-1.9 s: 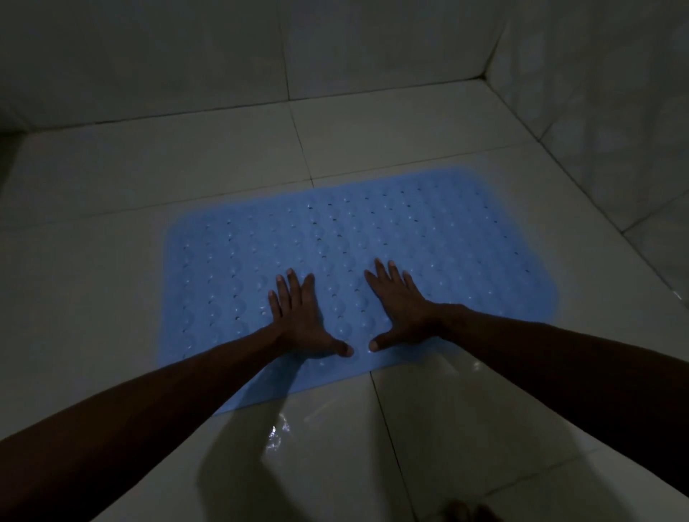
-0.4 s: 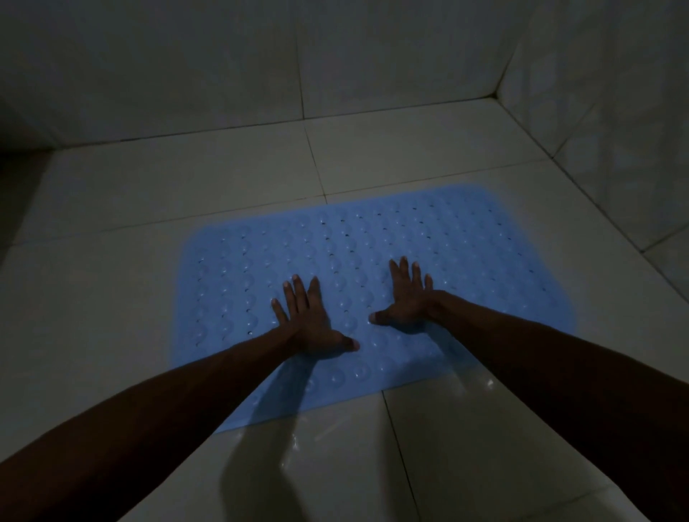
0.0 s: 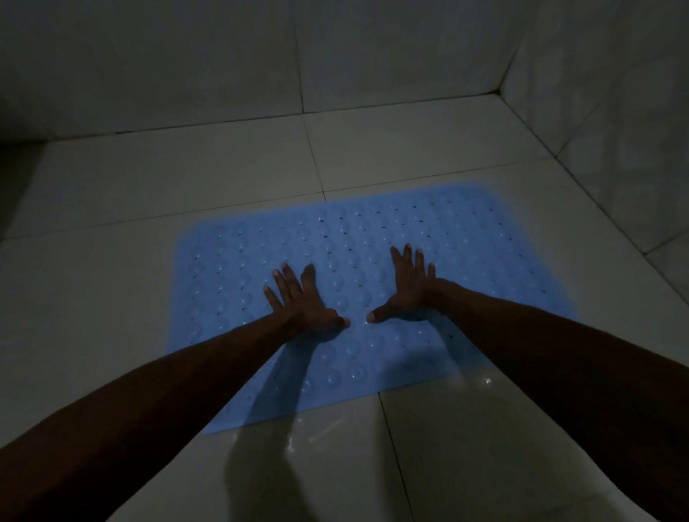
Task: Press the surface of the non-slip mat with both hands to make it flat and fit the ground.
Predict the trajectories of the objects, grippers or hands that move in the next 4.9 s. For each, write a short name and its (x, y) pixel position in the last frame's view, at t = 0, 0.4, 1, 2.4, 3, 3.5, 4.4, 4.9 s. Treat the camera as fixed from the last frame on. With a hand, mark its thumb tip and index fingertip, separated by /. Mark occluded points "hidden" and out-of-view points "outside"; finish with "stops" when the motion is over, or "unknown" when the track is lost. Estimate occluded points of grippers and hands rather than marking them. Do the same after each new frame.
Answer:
left hand: (351, 323)/(306, 265) (349, 321)/(293, 262) (345, 298)/(288, 246) (336, 281)/(284, 242) (335, 264)/(284, 226) (336, 264)/(272, 219) (329, 242)/(275, 206) (326, 227)/(276, 206)
right hand: (365, 320)/(396, 246) (360, 301)/(398, 246) (359, 285)/(392, 238) (351, 263)/(400, 233) (351, 261)/(396, 218) (345, 246)/(393, 220) (343, 229)/(392, 209) (344, 225)/(393, 190)

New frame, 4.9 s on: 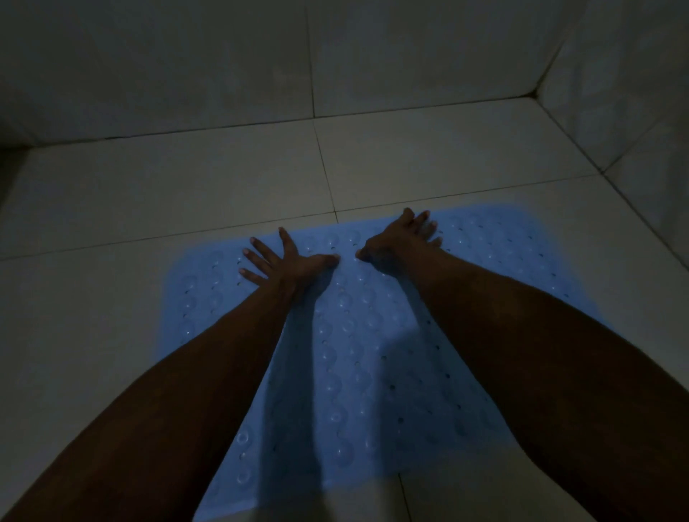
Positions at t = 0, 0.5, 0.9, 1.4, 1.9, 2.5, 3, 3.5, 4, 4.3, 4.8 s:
left hand: (339, 256)/(282, 229) (333, 254)/(278, 217) (334, 237)/(274, 218) (327, 237)/(271, 209) (375, 229)/(319, 204) (371, 228)/(318, 202) (370, 228)/(316, 202) (377, 249)/(320, 206) (375, 246)/(335, 209) (387, 259)/(337, 212) (382, 265)/(334, 216)
right hand: (359, 253)/(416, 212) (348, 238)/(409, 221) (351, 239)/(417, 213) (350, 237)/(412, 203) (392, 229)/(440, 205) (393, 231)/(453, 204) (400, 250)/(448, 208) (398, 249)/(456, 218) (406, 268)/(450, 219) (405, 268)/(468, 223) (412, 287)/(465, 236)

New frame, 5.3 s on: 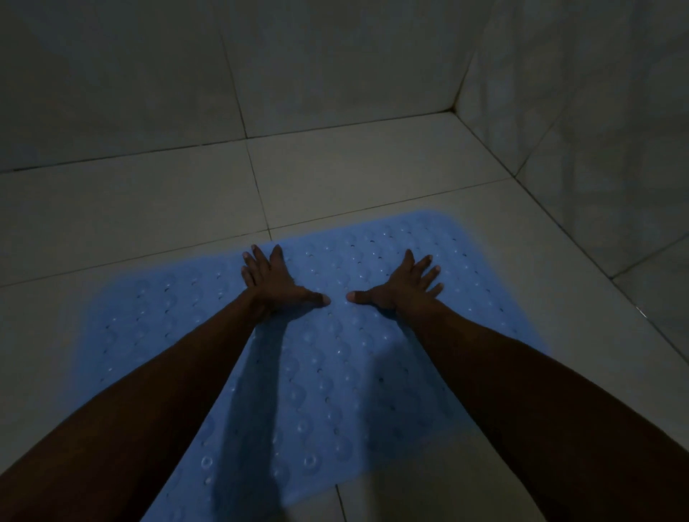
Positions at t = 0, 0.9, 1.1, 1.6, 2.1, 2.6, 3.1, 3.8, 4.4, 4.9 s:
left hand: (328, 298)/(272, 247) (334, 325)/(281, 262) (333, 325)/(282, 262) (328, 324)/(282, 266) (349, 354)/(298, 278) (345, 352)/(291, 277) (358, 375)/(309, 290) (357, 370)/(322, 303) (362, 406)/(318, 313) (358, 405)/(324, 317)
right hand: (347, 299)/(413, 252) (354, 318)/(396, 261) (355, 318)/(401, 273) (360, 343)/(398, 273) (364, 342)/(406, 286) (369, 368)/(404, 288) (372, 365)/(413, 304) (383, 400)/(412, 307) (382, 399)/(431, 323) (393, 425)/(430, 327)

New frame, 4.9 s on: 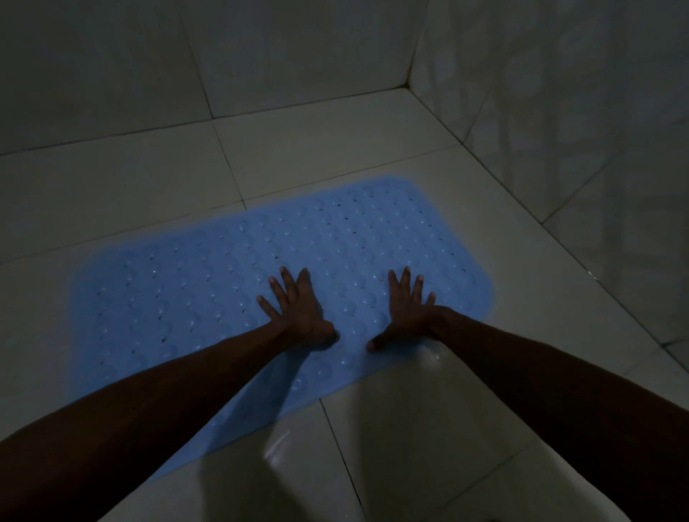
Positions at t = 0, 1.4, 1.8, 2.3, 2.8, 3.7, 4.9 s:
left hand: (335, 339)/(300, 270) (381, 343)/(326, 274) (399, 338)/(329, 275) (400, 340)/(334, 267) (385, 321)/(332, 268) (377, 299)/(322, 260) (364, 280)/(305, 251)
right hand: (364, 349)/(392, 272) (403, 327)/(401, 263) (402, 329)/(414, 257) (395, 309)/(421, 256) (397, 315)/(433, 244) (382, 293)/(416, 229) (374, 274)/(412, 219)

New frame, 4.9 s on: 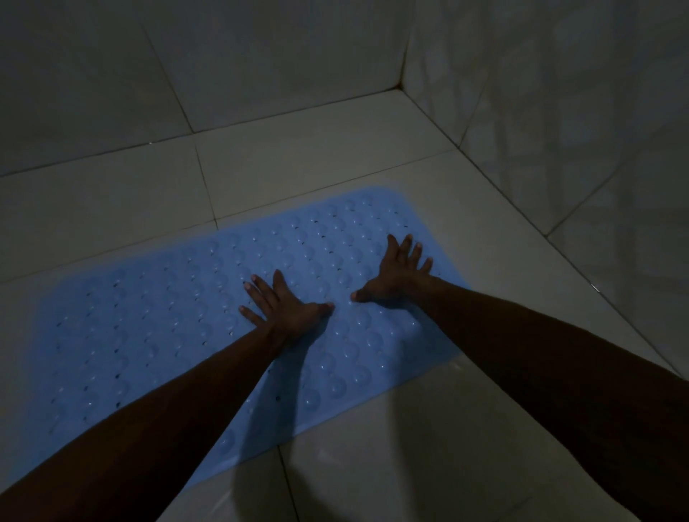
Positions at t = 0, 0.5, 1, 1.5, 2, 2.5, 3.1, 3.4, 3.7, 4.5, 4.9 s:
left hand: (337, 306)/(275, 274) (337, 303)/(268, 263) (323, 283)/(268, 260) (326, 285)/(270, 261) (327, 284)/(267, 259) (324, 284)/(268, 245) (311, 260)/(267, 236) (307, 263)/(268, 237) (313, 267)/(267, 236) (311, 248)/(248, 222) (311, 235)/(249, 220)
right hand: (350, 299)/(395, 236) (343, 283)/(388, 242) (346, 284)/(390, 236) (340, 269)/(387, 240) (331, 265)/(388, 241) (333, 265)/(392, 238) (336, 258)/(378, 221) (327, 246)/(377, 221) (327, 249)/(380, 216) (316, 232)/(373, 209) (320, 227)/(371, 189)

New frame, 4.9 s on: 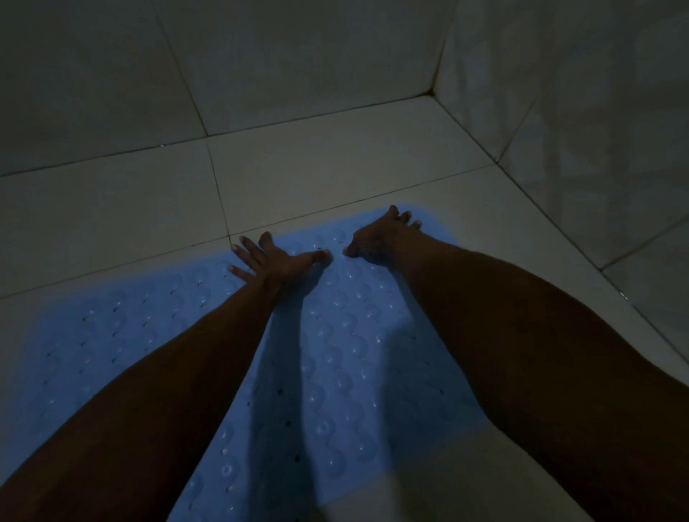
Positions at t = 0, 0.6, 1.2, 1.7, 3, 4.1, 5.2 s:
left hand: (336, 260)/(266, 237) (325, 256)/(243, 226) (313, 238)/(244, 221) (318, 244)/(260, 223) (352, 226)/(302, 212) (365, 245)/(309, 212) (378, 260)/(336, 215)
right hand: (345, 249)/(403, 208) (333, 238)/(397, 214) (336, 238)/(403, 213) (362, 229)/(419, 208) (376, 227)/(436, 198) (384, 242)/(440, 213) (397, 258)/(419, 220)

